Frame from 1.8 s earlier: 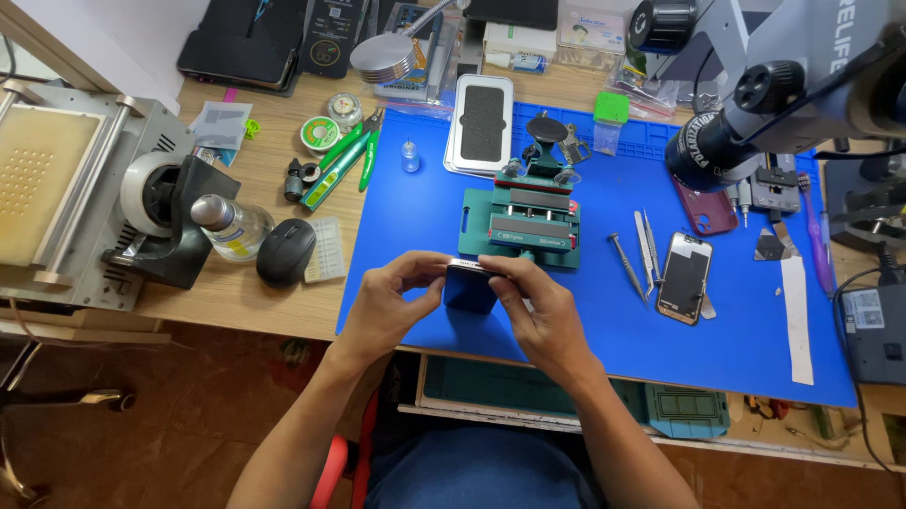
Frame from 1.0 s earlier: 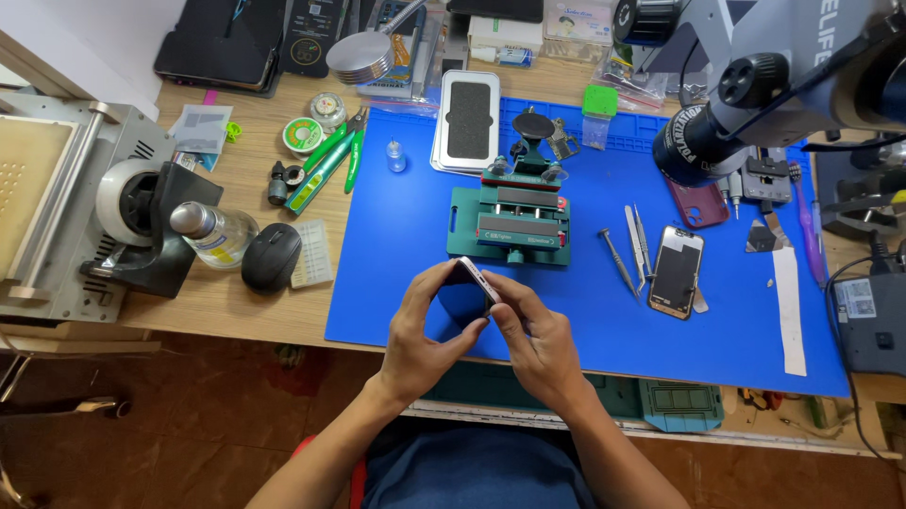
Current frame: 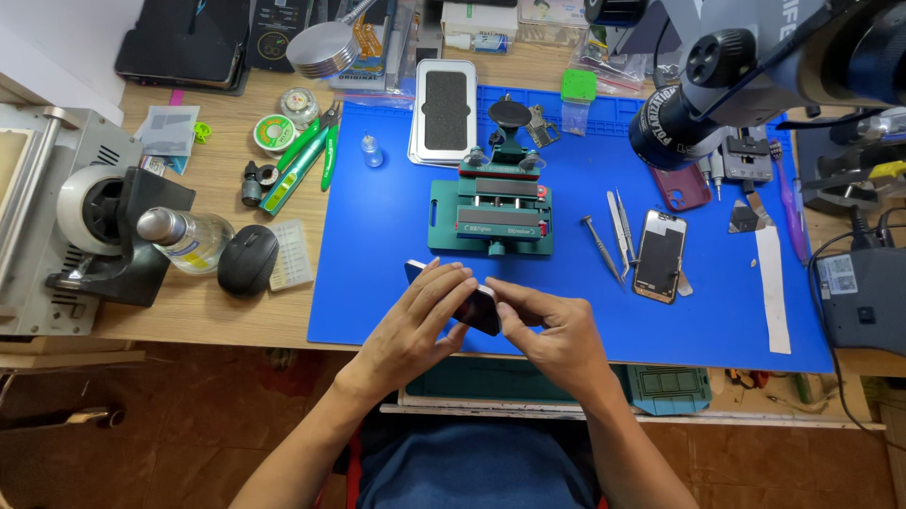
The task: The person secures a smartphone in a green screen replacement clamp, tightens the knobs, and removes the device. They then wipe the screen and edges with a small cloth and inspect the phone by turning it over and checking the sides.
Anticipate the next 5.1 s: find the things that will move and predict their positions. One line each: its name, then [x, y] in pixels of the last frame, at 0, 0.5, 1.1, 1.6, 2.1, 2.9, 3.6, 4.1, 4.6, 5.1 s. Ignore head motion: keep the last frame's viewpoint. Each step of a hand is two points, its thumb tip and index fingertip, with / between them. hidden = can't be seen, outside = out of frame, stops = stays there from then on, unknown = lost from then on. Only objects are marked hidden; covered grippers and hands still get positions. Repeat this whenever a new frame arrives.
smartphone: [464, 300] [444, 295] [406, 256] [399, 249] [400, 248] [397, 247] [392, 251] [394, 254] [396, 252] [388, 245]
left hand: [467, 312]/[479, 276] [456, 323]/[399, 264] [445, 303]/[353, 208] [440, 296]/[348, 210] [439, 293]/[348, 212] [428, 283]/[346, 207] [426, 288]/[343, 209] [425, 284]/[353, 209] [411, 270]/[354, 209] [404, 259]/[338, 204]
right hand: [502, 307]/[488, 281] [497, 308]/[488, 289] [456, 299]/[447, 285] [447, 289]/[438, 275] [448, 289]/[439, 276] [445, 289]/[435, 278] [440, 287]/[425, 271] [437, 284]/[423, 271] [442, 289]/[424, 273] [434, 284]/[418, 264]

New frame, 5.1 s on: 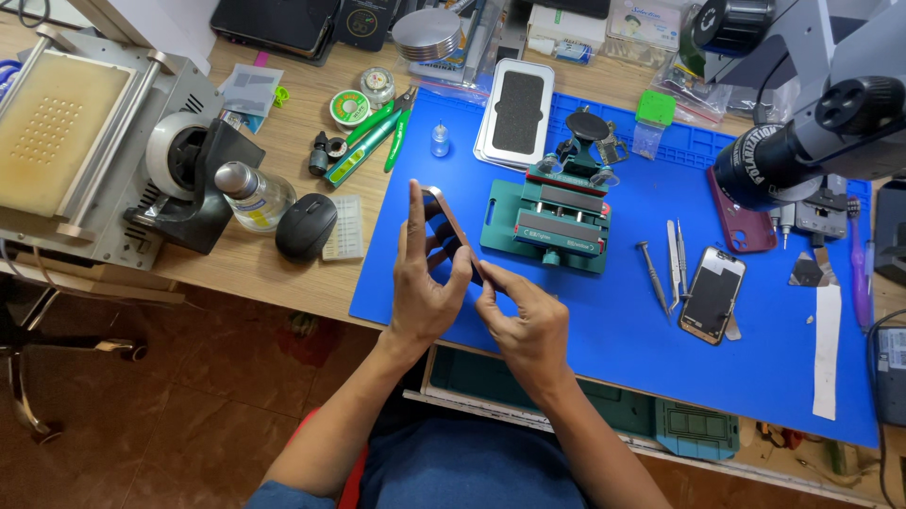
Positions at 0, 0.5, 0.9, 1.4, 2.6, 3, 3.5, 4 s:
smartphone: [452, 235] [457, 227] [451, 238] [451, 238] [450, 238] [453, 284] [492, 307] [462, 266]
left hand: [464, 251]/[411, 186] [432, 222]/[437, 183] [444, 233]/[423, 180] [464, 253]/[416, 181] [460, 252]/[414, 186] [506, 309]/[414, 235] [486, 356]/[495, 326] [468, 266]/[479, 251]
right hand: [489, 281]/[479, 259] [493, 274]/[491, 257] [483, 290]/[477, 268] [490, 285]/[479, 269] [503, 280]/[496, 267] [507, 290]/[506, 258] [512, 320]/[518, 256] [453, 303]/[474, 218]

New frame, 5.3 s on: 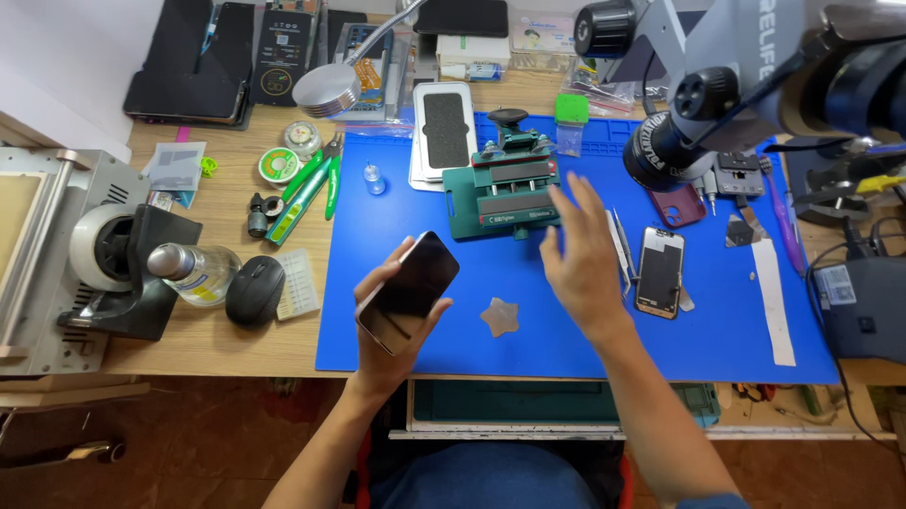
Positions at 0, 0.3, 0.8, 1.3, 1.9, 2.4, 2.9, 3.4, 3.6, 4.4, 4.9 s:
smartphone: [409, 293] [446, 290] [440, 273] [418, 282] [427, 289] [404, 250] [410, 255] [420, 281] [421, 284] [417, 279] [415, 264]
star-shaped metal pry tool: [500, 317] [500, 317] [500, 317] [500, 317] [500, 317] [498, 314] [457, 274] [425, 255] [426, 254] [427, 258] [433, 264]
left hand: [452, 299]/[399, 265] [446, 291]/[459, 278] [415, 273]/[420, 228] [432, 306]/[425, 241] [426, 296]/[430, 238] [404, 259]/[383, 212] [423, 290]/[399, 223] [416, 286]/[415, 233] [416, 285]/[419, 234] [420, 289]/[417, 235] [430, 288]/[413, 225]
right hand: [554, 223]/[549, 186] [447, 329]/[457, 251] [425, 333]/[451, 224] [426, 320]/[439, 229] [444, 277]/[439, 237] [491, 340]/[503, 300] [452, 281]/[443, 271] [404, 271]/[411, 269] [405, 263]/[413, 273] [411, 265]/[429, 277] [419, 268]/[436, 289]

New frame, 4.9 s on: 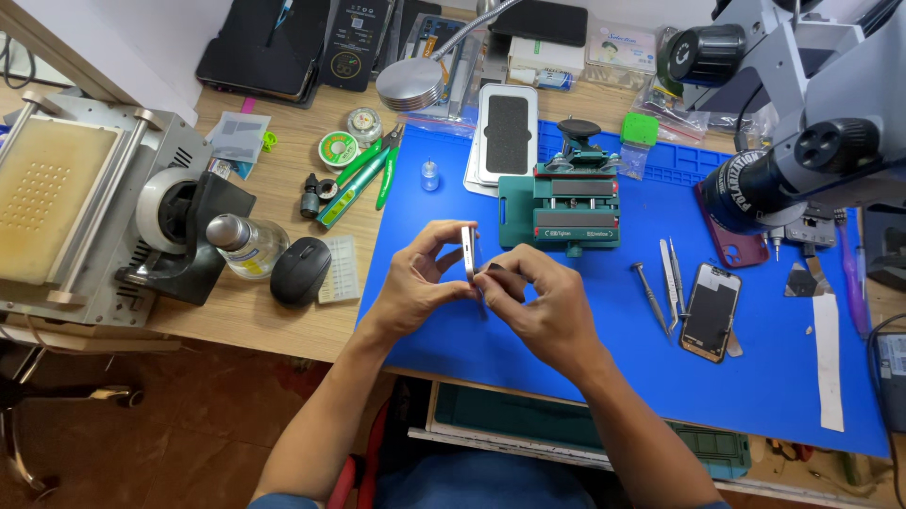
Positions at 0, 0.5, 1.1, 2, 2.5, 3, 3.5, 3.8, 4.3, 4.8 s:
smartphone: [473, 269] [475, 260] [477, 264] [478, 269] [482, 257] [485, 257] [472, 253] [475, 253] stops
left hand: [483, 294]/[473, 227] [488, 279]/[460, 214] [487, 291]/[479, 224] [486, 297]/[482, 224] [493, 276]/[470, 206] [494, 275]/[474, 223] [484, 282]/[480, 249] [483, 283]/[484, 250] [487, 283]/[489, 249] [490, 275]/[490, 245]
right hand: [479, 274]/[494, 298] [485, 274]/[491, 284] [485, 276]/[492, 284] [484, 282]/[493, 292] [491, 270]/[495, 274] [495, 270]/[501, 276] [488, 272]/[494, 275] [491, 268]/[494, 273] [490, 274]/[498, 281] [492, 274]/[498, 280]

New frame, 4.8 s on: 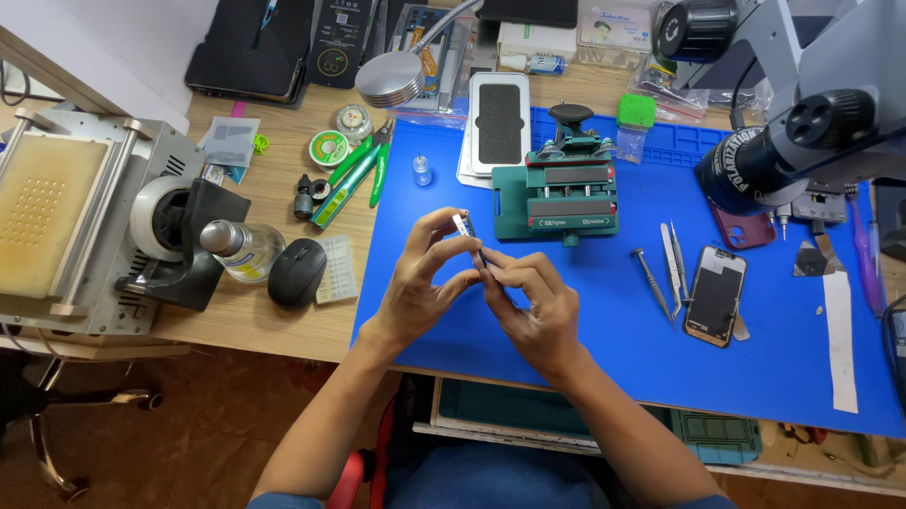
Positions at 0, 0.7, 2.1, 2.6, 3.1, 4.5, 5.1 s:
left hand: [482, 271]/[480, 241] [478, 265]/[470, 241] [447, 263]/[460, 199] [456, 269]/[462, 208] [467, 276]/[466, 210] [479, 285]/[479, 205] [482, 287]/[490, 220]
right hand: [483, 270]/[489, 276] [488, 272]/[488, 271] [455, 266]/[447, 229] [480, 260]/[457, 234] [494, 256]/[462, 234] [473, 274]/[474, 242] [480, 281]/[477, 255]

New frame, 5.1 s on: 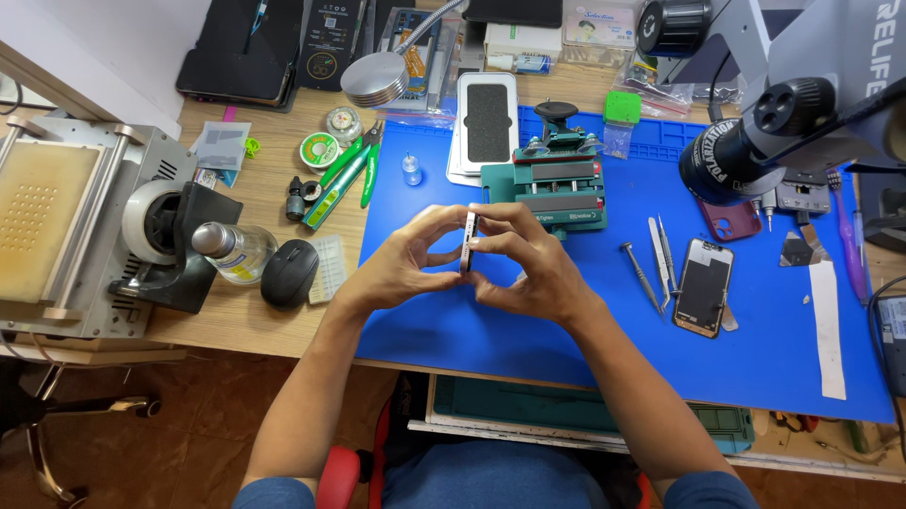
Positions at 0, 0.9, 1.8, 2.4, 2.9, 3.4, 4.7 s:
smartphone: [469, 246] [463, 252] [436, 233] [445, 242] [458, 253] [459, 264] [454, 248]
star-shaped metal pry tool: hidden hidden hidden [537, 271] [536, 275] [538, 279] [484, 271]
left hand: [472, 280]/[478, 214] [468, 289]/[463, 218] [454, 261]/[432, 205] [447, 252]/[429, 205] [447, 258]/[444, 212] [443, 267]/[449, 222] [458, 271]/[453, 223]
right hand: [469, 275]/[465, 248] [476, 279]/[461, 236] [481, 244]/[465, 227] [529, 279]/[540, 257] [526, 291]/[531, 260] [525, 295]/[537, 266] [466, 279]/[468, 275]

